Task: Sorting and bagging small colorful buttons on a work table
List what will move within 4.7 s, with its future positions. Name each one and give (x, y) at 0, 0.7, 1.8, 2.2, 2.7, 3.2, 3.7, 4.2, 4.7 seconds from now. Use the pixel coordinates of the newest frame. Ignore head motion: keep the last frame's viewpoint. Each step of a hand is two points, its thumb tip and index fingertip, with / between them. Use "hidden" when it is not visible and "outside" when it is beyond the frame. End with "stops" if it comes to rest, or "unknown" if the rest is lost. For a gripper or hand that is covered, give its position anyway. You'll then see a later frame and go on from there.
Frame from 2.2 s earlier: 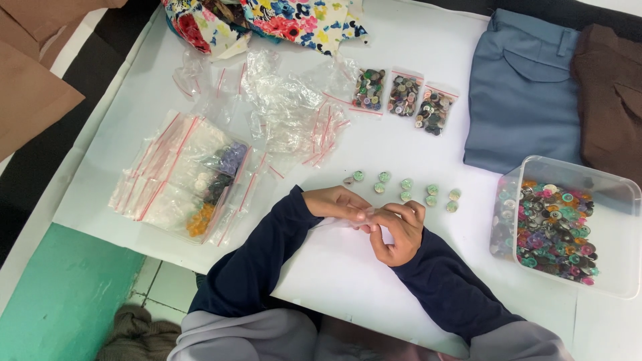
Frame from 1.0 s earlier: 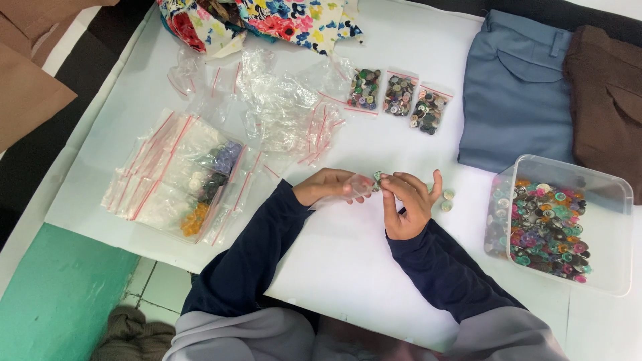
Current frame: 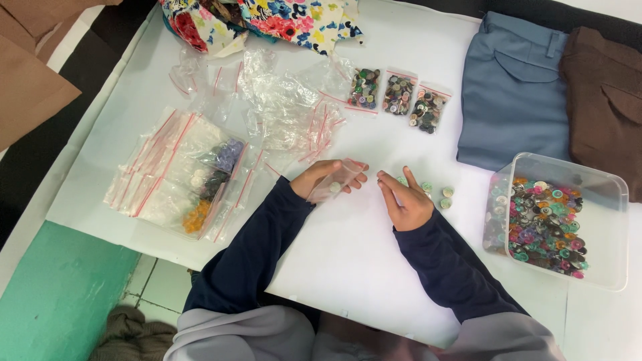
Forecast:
small clear zip bag: (336, 182) (351, 198) (392, 198) (388, 186) (389, 191) (389, 202) (386, 176) (391, 190) (397, 203)
left hand: (338, 160)/(363, 166) (356, 183)/(379, 190) (407, 182)/(420, 198) (396, 162)/(415, 184) (400, 169)/(414, 191) (407, 194)/(416, 205) (392, 148)/(412, 165) (404, 171)/(417, 186) (410, 197)/(420, 202)
right hand: (380, 182)/(379, 177) (399, 185)/(397, 178) (432, 190)/(429, 186) (426, 205)/(429, 183) (433, 193)/(440, 183) (429, 200)/(435, 190) (436, 201)/(444, 178) (436, 192)/(443, 185) (435, 204)/(428, 195)

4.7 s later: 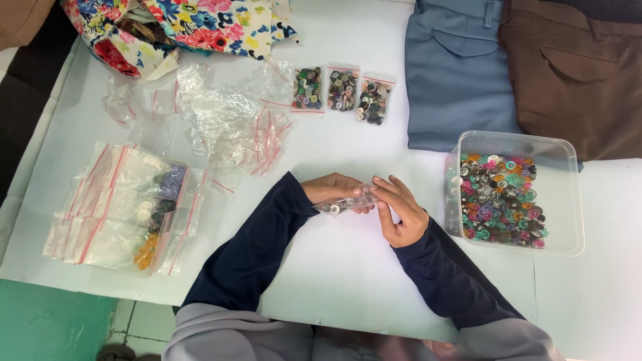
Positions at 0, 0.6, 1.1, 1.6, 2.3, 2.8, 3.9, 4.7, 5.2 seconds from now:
small clear zip bag: (346, 202) (370, 178) (376, 174) (387, 169) (381, 177) (383, 177) (394, 175) stops
left hand: (361, 193)/(374, 195) (341, 170)/(377, 152) (372, 189)/(371, 179) (377, 196)/(370, 183) (372, 194)/(373, 187) (375, 189)/(373, 182) (374, 199)/(375, 182) stops
right hand: (379, 198)/(370, 190) (380, 188)/(378, 185) (376, 190)/(379, 183) (386, 184)/(386, 183) (382, 186)/(381, 181) (384, 185)/(383, 178) (380, 191)/(387, 179) stops

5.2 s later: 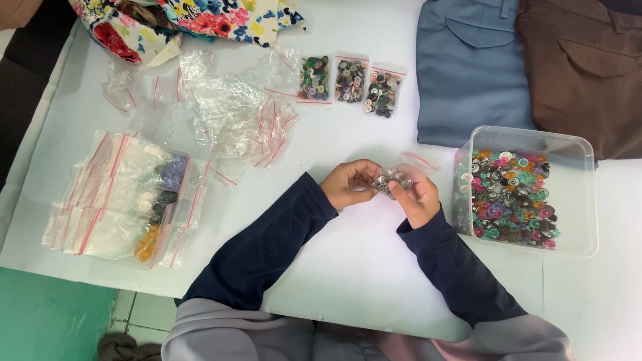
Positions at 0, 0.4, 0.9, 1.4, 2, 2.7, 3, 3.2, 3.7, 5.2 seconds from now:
small clear zip bag: (401, 174) (397, 177) (387, 182) (374, 187) (374, 196) (379, 200) (369, 208) (337, 219) (142, 238) (134, 194)
left hand: (379, 193)/(382, 177) (380, 187)/(381, 179) (380, 185)/(378, 184) (373, 192)/(371, 189) (375, 177)/(375, 184) (371, 172)/(374, 181) (365, 193)/(369, 199) (332, 206)/(337, 216) (106, 255)/(112, 254) (182, 244)/(172, 227)
right hand: (391, 184)/(395, 170) (398, 176)/(393, 176) (389, 178)/(387, 180) (396, 177)/(389, 179) (397, 175)/(388, 183) (394, 175)/(388, 184) (379, 184)/(374, 191) (351, 194)/(341, 202) (150, 251)/(154, 238) (225, 176)/(222, 166)

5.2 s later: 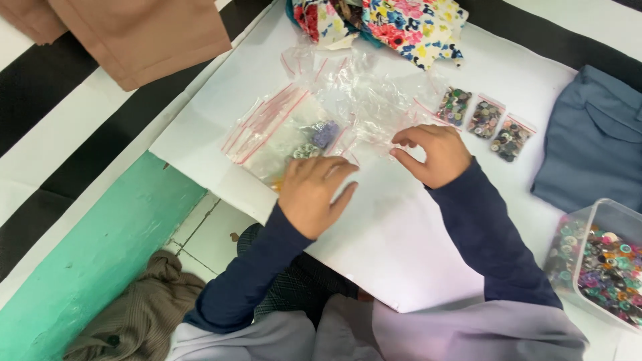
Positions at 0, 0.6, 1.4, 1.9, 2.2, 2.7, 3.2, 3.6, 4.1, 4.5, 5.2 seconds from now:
left hand: (354, 187)/(355, 170) (620, 282)/(639, 268) (559, 273)/(580, 256) outside (591, 285)/(634, 251) (580, 256)/(588, 254) (585, 299)/outside (584, 260)/(612, 250) (611, 254)/(625, 247) (635, 246)/outside (586, 269)/(594, 258)
right hand: (393, 150)/(395, 142) (605, 281)/(620, 248) (585, 285)/(597, 258) (641, 260)/outside (591, 304)/(623, 246) (590, 288)/(605, 260) outside (579, 293)/(617, 253) (632, 274)/outside outside (633, 272)/(635, 259)

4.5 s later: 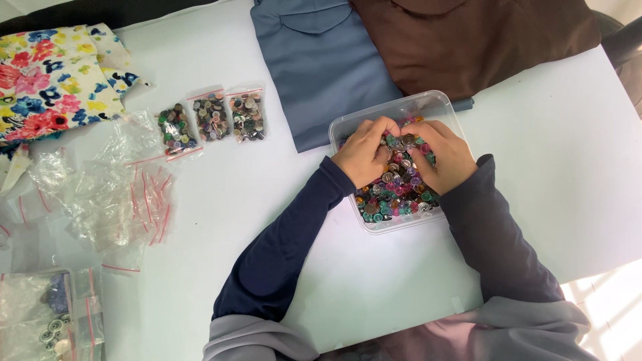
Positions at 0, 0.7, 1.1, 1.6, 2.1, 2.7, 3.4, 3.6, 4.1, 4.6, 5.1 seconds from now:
dark brown round button: hidden hidden hidden hidden (345, 161) (275, 192) stops
dark brown round button: hidden hidden hidden hidden hidden (354, 180) (300, 185) stops
left hand: (382, 145)/(397, 131) (385, 178)/(384, 162) (380, 167)/(378, 159) (388, 147)/(385, 139) (347, 166)/(350, 150) (278, 198)/(274, 190) (275, 202)/(273, 195) (274, 201)/(272, 194) (275, 205)/(268, 190) (367, 172)/(369, 156) (365, 153)/(364, 164)
right hand: (411, 145)/(404, 130) (404, 161)/(397, 149) (403, 168)/(402, 162) (398, 169)/(393, 162) (396, 172)/(394, 163) (345, 195)/(341, 190) (288, 199)/(289, 197) (294, 193)/(291, 190) (282, 209)/(280, 201) (379, 149)/(364, 144) (380, 168)/(377, 155)

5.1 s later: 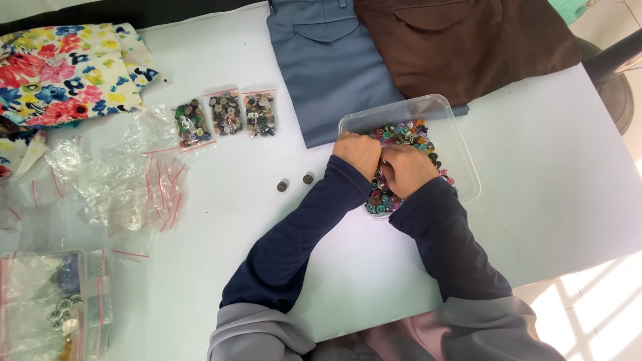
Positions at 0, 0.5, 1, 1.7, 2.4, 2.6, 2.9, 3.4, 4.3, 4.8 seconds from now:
dark brown round button: hidden hidden (327, 159) (279, 185) (241, 205) (241, 203) stops
dark brown round button: hidden hidden hidden (276, 213) (256, 202) (259, 196) stops
left hand: (367, 152)/(366, 162) (377, 143)/(382, 134) (325, 163)/(331, 162) (230, 202)/(226, 202) (242, 207)/(237, 206) (242, 206)/(237, 205) (242, 204)/(239, 196) (242, 204)/(239, 192) (337, 207)/(333, 194) (383, 187)/(381, 163)
right hand: (382, 167)/(379, 155) (391, 161)/(386, 150) (384, 166)/(378, 161) (268, 221)/(268, 222) (248, 206)/(249, 205) (254, 201)/(255, 201) (260, 197)/(257, 191) (257, 201)/(254, 192) (356, 192)/(352, 179) (394, 204)/(388, 150)

